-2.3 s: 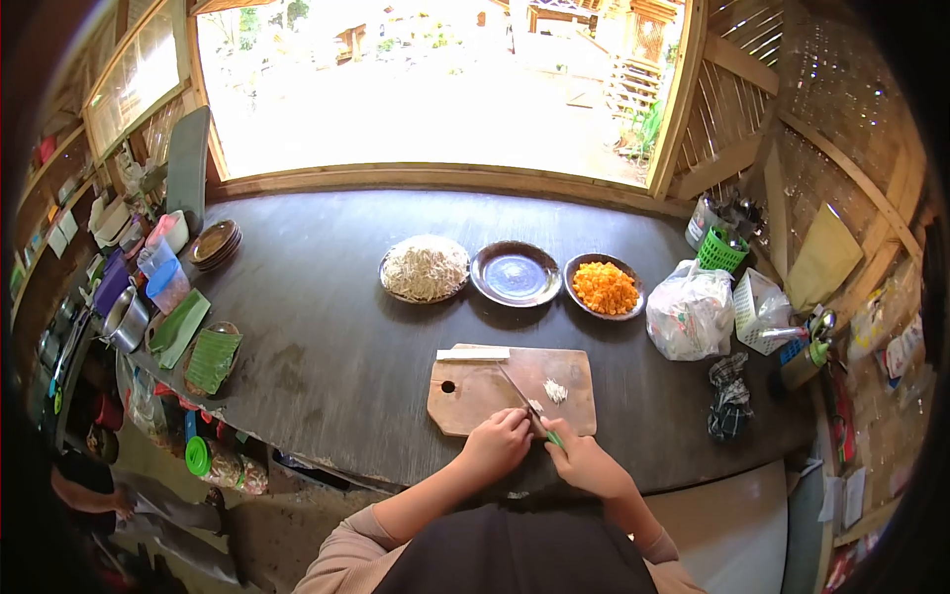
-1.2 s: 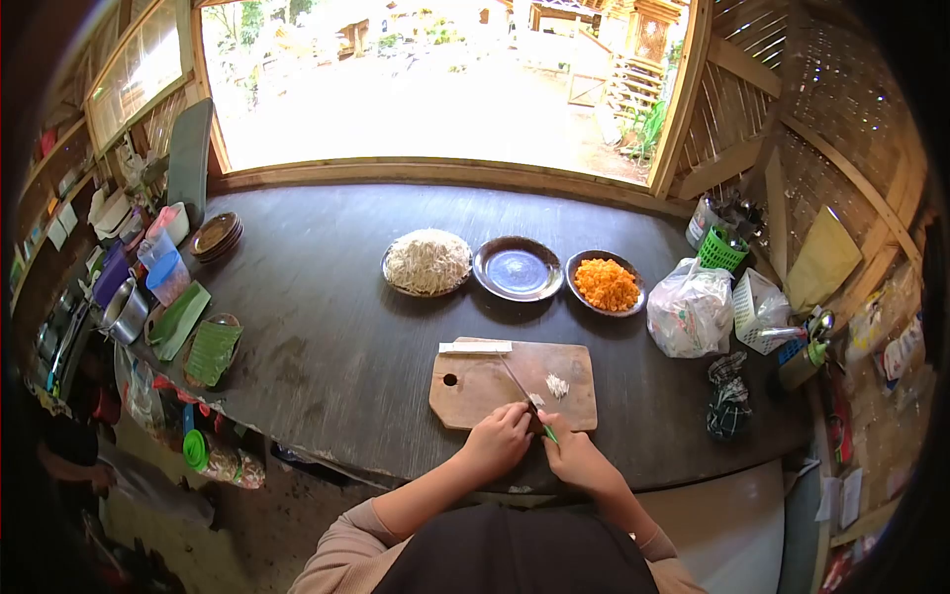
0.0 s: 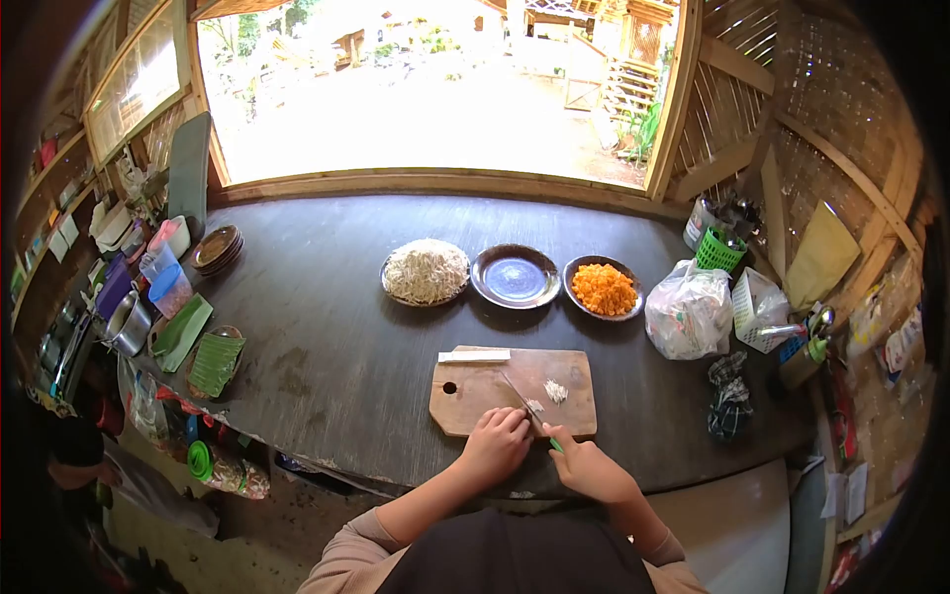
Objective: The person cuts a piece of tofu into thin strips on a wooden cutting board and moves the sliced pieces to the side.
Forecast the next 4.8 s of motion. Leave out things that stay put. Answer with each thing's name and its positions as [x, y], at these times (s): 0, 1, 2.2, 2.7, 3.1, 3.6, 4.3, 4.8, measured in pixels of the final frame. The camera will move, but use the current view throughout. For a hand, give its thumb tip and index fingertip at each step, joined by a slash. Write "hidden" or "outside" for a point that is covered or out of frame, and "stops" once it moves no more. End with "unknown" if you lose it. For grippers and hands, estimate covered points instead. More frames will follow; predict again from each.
right hand: [554, 450]/[549, 426] [541, 435]/[538, 409] [553, 448]/[548, 424] [542, 441]/[538, 416] [548, 447]/[544, 422] [539, 438]/[535, 413] [549, 449]/[543, 422] [548, 448]/[542, 421]

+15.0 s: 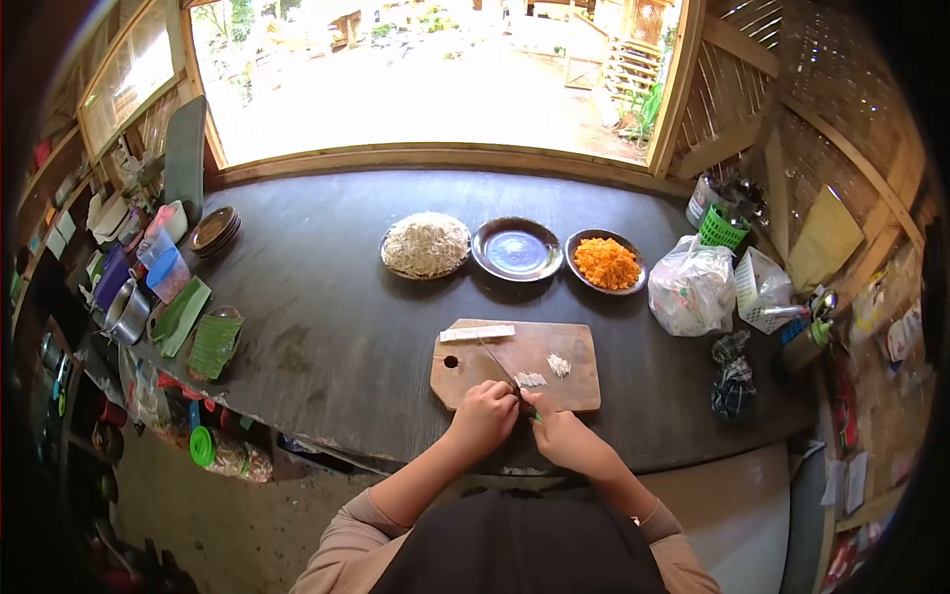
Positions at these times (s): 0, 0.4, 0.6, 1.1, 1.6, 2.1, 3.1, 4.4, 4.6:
green-handled knife: [511, 382] [518, 387] [512, 381] [521, 389] [515, 384] [528, 376] [573, 390] [575, 380] [578, 378]
tofu piece cut into thin strips: [528, 379] [530, 379] [530, 380] [531, 380] [530, 380] [523, 380] [568, 363] stops
small flat tofu slice: hidden hidden hidden hidden hidden hidden hidden [495, 332] [524, 342]
left hand: [516, 407]/[513, 402] [515, 407]/[513, 400] [514, 405]/[511, 399] [511, 402]/[511, 389] [514, 406]/[512, 393] [517, 410]/[523, 398] [499, 393]/[505, 382] [497, 338]/[497, 325] [510, 352]/[510, 340]
right hand: [535, 420]/[530, 391] [540, 428]/[535, 398] [534, 420]/[530, 392] [541, 427]/[537, 397] [535, 420]/[531, 393] [539, 413]/[538, 382] [580, 416]/[580, 389] [589, 425]/[585, 401] [590, 424]/[588, 399]

